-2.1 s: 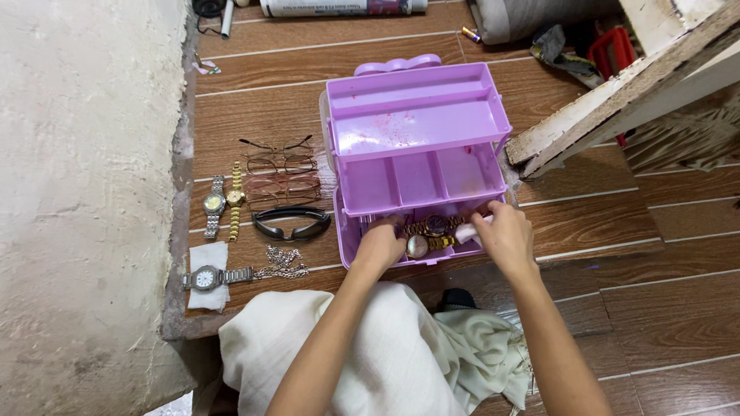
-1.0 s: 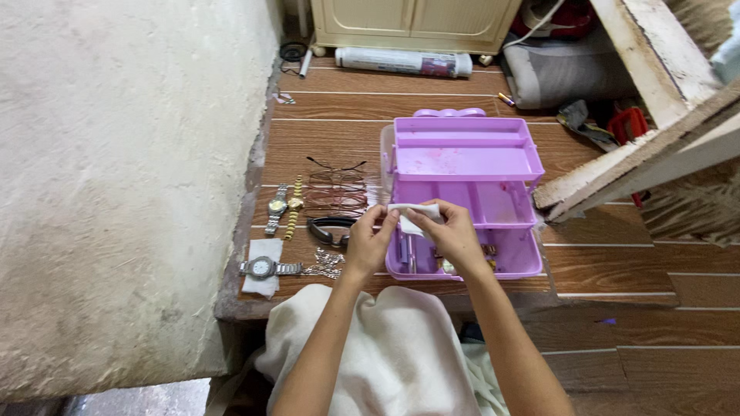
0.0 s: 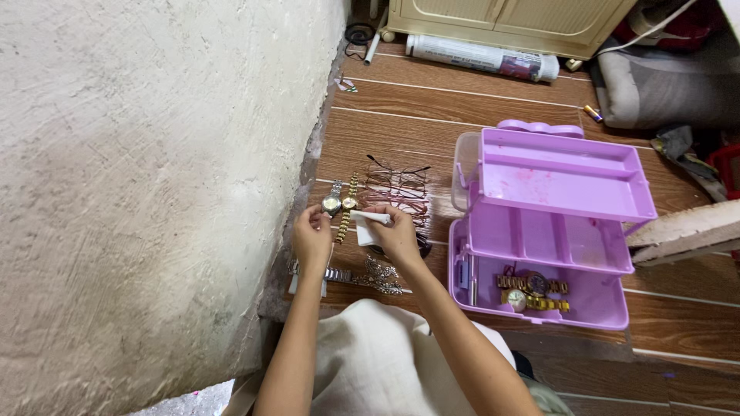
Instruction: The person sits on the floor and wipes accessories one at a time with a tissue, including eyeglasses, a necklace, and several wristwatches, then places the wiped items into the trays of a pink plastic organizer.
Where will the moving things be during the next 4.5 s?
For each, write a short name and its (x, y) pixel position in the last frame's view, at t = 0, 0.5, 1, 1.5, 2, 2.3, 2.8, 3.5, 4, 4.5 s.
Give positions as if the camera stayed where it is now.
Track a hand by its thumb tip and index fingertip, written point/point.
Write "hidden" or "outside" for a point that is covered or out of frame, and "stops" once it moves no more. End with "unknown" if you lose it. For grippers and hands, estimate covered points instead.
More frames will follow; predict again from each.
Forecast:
folded white tissue: (368, 225) (363, 224) (367, 219) (391, 222) (443, 234) (440, 248) (457, 236) (452, 258) (440, 261) (440, 264)
silver wristwatch with yellowish dial: (331, 205) (330, 205) (326, 203) (333, 191) (410, 227) (420, 236) (426, 240) (430, 239) (429, 236) (423, 236)
left hand: (325, 217)/(319, 210) (341, 207)/(317, 211) (336, 206)/(327, 212) (342, 186)/(343, 184) (420, 228)/(416, 214) (422, 235)/(426, 216) (411, 232)/(431, 219) (415, 230)/(432, 211) (412, 231)/(422, 211) (403, 228)/(416, 207)
right hand: (366, 219)/(364, 214) (364, 222)/(360, 214) (367, 215)/(364, 207) (393, 220)/(391, 212) (441, 241)/(439, 228) (441, 260)/(437, 236) (461, 246)/(464, 234) (441, 244)/(445, 233) (425, 251)/(428, 239) (428, 260)/(430, 249)

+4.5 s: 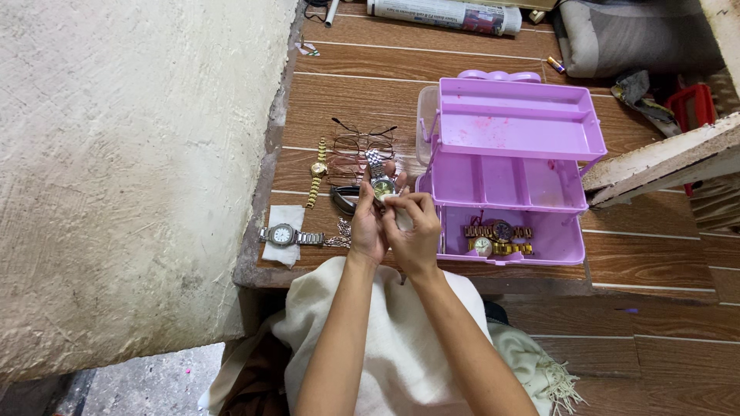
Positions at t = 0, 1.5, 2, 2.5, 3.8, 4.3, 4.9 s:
folded white tissue: (400, 213) (398, 203) (403, 170) (403, 163) (408, 170) (386, 178) (384, 182)
silver wristwatch with yellowish dial: (384, 188) (387, 182) (383, 156) (386, 148) (370, 145) (369, 146) (363, 147)
left hand: (363, 181)/(376, 160) (367, 177)/(391, 162) (359, 147)/(386, 128) (366, 144)/(384, 122) (365, 141)/(373, 116) (362, 144)/(371, 124) (354, 143)/(362, 121)
right hand: (389, 210)/(390, 198) (391, 208)/(389, 196) (396, 168)/(393, 155) (393, 156)/(397, 144) (406, 173)/(403, 160) (375, 175)/(376, 164) (374, 183)/(375, 173)

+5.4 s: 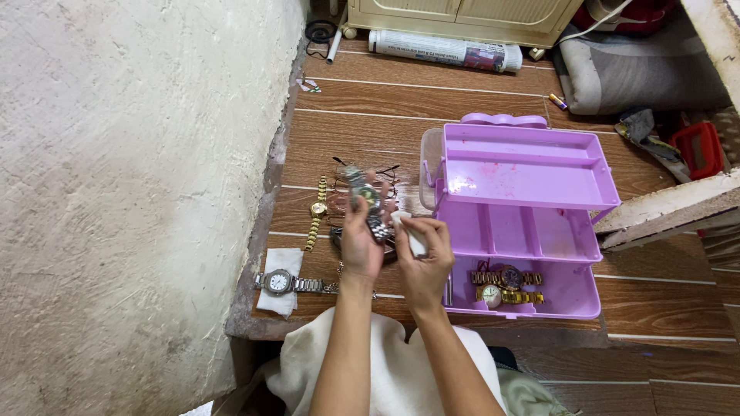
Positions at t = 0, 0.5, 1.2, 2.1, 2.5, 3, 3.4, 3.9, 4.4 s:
folded white tissue: (409, 233) (399, 238) (426, 229) (425, 220) (437, 215) (421, 217) (433, 214) (449, 212) (431, 211)
silver wristwatch with yellowish dial: (367, 199) (380, 203) (387, 204) (411, 212) (400, 215) (406, 212) (410, 216) (406, 222) (411, 224)
left hand: (358, 197)/(363, 175) (376, 198)/(381, 176) (385, 201)/(389, 176) (413, 223)/(417, 196) (403, 214)/(408, 188) (409, 219)/(408, 186) (416, 227)/(419, 194) (404, 218)/(408, 189) (400, 213)/(412, 190)
right hand: (399, 230)/(403, 221) (387, 234)/(388, 223) (416, 221)/(417, 212) (413, 207)/(415, 197) (430, 208)/(435, 197) (409, 207)/(413, 198) (422, 203)/(426, 195) (440, 204)/(441, 199) (419, 204)/(422, 196)

